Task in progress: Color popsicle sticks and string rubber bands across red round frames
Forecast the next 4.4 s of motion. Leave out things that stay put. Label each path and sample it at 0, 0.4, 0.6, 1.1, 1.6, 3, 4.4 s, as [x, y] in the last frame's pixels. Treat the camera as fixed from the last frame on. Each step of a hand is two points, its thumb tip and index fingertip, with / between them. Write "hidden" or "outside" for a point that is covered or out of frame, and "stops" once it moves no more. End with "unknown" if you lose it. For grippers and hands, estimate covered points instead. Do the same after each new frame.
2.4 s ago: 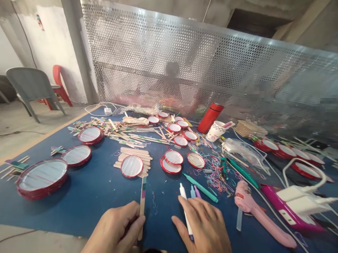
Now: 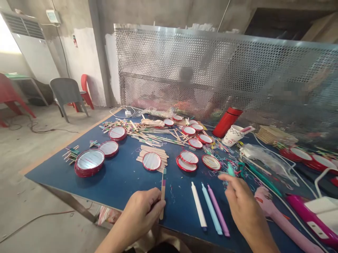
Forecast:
mint green marker: [232, 173] [205, 245] [193, 235] [185, 226] [187, 226] [186, 227] [184, 228]
right hand: [228, 185]/[218, 177] [191, 240]/[185, 220] [179, 226]/[176, 209] [173, 209]/[172, 204] [174, 206]/[173, 202] [173, 207]/[171, 203] [171, 208]/[169, 202]

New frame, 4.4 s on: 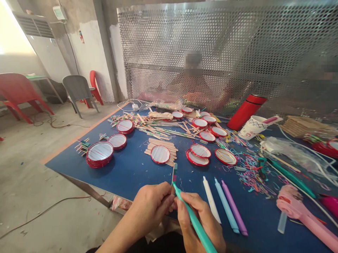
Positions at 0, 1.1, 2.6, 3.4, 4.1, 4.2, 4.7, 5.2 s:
mint green marker: [195, 222] [195, 223] [198, 225] [196, 225] [194, 227] [195, 227] [200, 228] [197, 227]

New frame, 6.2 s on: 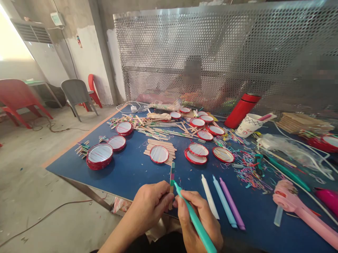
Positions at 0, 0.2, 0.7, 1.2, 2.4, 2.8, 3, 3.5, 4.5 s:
popsicle stick with colored stripes: [172, 185] [171, 185] [171, 185] [170, 185] [169, 180] [174, 180] [180, 179] stops
mint green marker: [195, 220] [194, 221] [195, 223] [203, 220] [221, 190] stops
left hand: [173, 193]/[166, 204] [173, 192]/[165, 204] [171, 191]/[166, 203] [170, 191]/[166, 206] [170, 184]/[168, 199] [171, 184]/[169, 199] [173, 184]/[173, 196] [171, 182]/[171, 183] [186, 203]/[186, 199]
right hand: [180, 199]/[180, 194] [180, 201]/[178, 196] [181, 202]/[179, 198] [187, 204]/[187, 197] [239, 185]/[219, 177] [189, 207]/[183, 198] [182, 205]/[178, 200] [189, 212]/[187, 207] [197, 219]/[186, 212]

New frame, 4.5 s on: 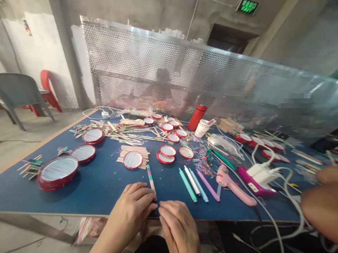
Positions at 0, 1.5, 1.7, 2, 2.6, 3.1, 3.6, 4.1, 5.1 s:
pink hot glue gun: [230, 183] [245, 186] [205, 198] [180, 192] [179, 198] [178, 198] [180, 198] [181, 201] [182, 207]
left hand: [158, 203]/[158, 199] [168, 228]/[161, 211] [163, 221]/[160, 209] [160, 219]/[157, 209] stops
right hand: [167, 214]/[158, 211] [239, 190]/[235, 184] [203, 203]/[202, 214] [178, 196]/[176, 208] [176, 209]/[180, 221] [175, 205]/[178, 217] [175, 207]/[180, 221] [178, 208]/[182, 225] [180, 221]/[191, 239]

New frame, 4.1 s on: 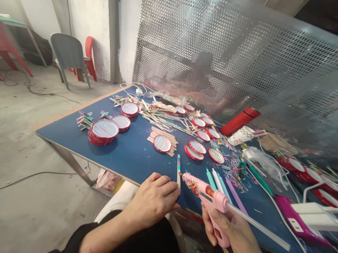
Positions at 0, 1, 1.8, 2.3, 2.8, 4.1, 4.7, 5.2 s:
pink hot glue gun: [210, 197] [212, 203] [212, 203] [213, 203] [214, 209] hidden [214, 210] [213, 212]
right hand: [208, 202]/[203, 218] [211, 216]/[212, 234] [211, 211]/[213, 233] [212, 213]/[215, 234] [214, 221]/[213, 242] unknown

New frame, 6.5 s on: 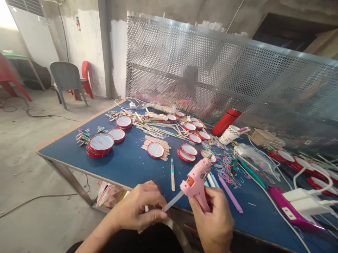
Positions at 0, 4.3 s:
pink hot glue gun: [197, 183] [208, 210]
left hand: [169, 217]/[166, 216] [174, 205]/[174, 196]
right hand: [189, 188]/[197, 189] [204, 223]/[210, 252]

